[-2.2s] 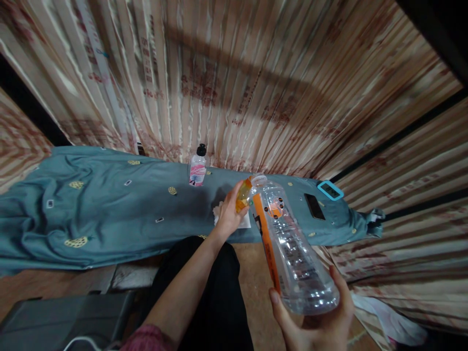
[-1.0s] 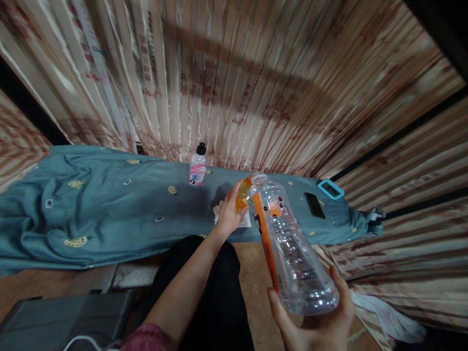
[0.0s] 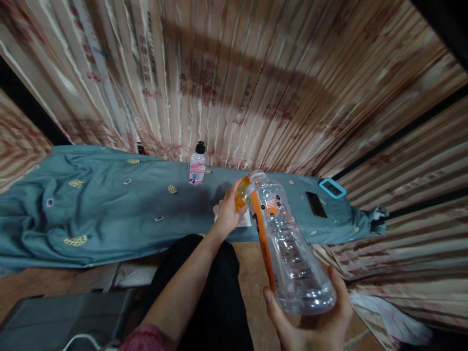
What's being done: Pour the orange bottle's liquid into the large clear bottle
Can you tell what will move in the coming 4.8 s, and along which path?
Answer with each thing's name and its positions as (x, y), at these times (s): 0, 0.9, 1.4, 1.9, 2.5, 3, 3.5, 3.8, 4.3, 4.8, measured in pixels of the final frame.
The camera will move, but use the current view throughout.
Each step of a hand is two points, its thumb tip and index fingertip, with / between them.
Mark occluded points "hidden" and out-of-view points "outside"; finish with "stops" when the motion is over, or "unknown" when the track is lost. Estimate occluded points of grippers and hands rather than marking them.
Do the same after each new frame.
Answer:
right hand: (266, 282)/(337, 273) (262, 284)/(330, 271) (262, 286)/(331, 273) (260, 281)/(330, 268) (261, 279)/(331, 266) (260, 279)/(331, 269) (264, 281)/(322, 267) (263, 280)/(319, 263) (261, 284)/(321, 266) (262, 278)/(324, 264)

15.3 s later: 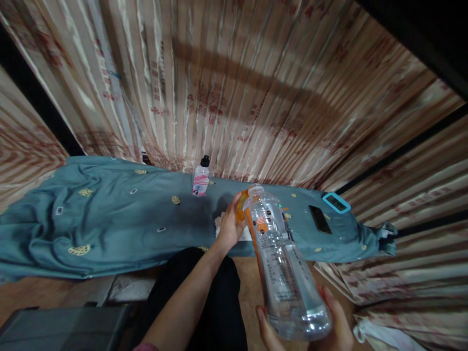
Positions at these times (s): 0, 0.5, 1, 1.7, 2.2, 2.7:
left hand: (247, 219)/(244, 196) (247, 219)/(242, 194) (251, 220)/(243, 195) (249, 219)/(241, 194) (250, 219)/(234, 190) (249, 219)/(240, 198)

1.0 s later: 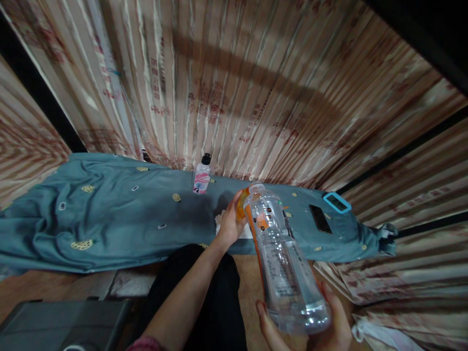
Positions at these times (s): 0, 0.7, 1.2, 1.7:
left hand: (251, 218)/(243, 193) (250, 217)/(242, 192) (250, 217)/(235, 188) (249, 217)/(240, 196)

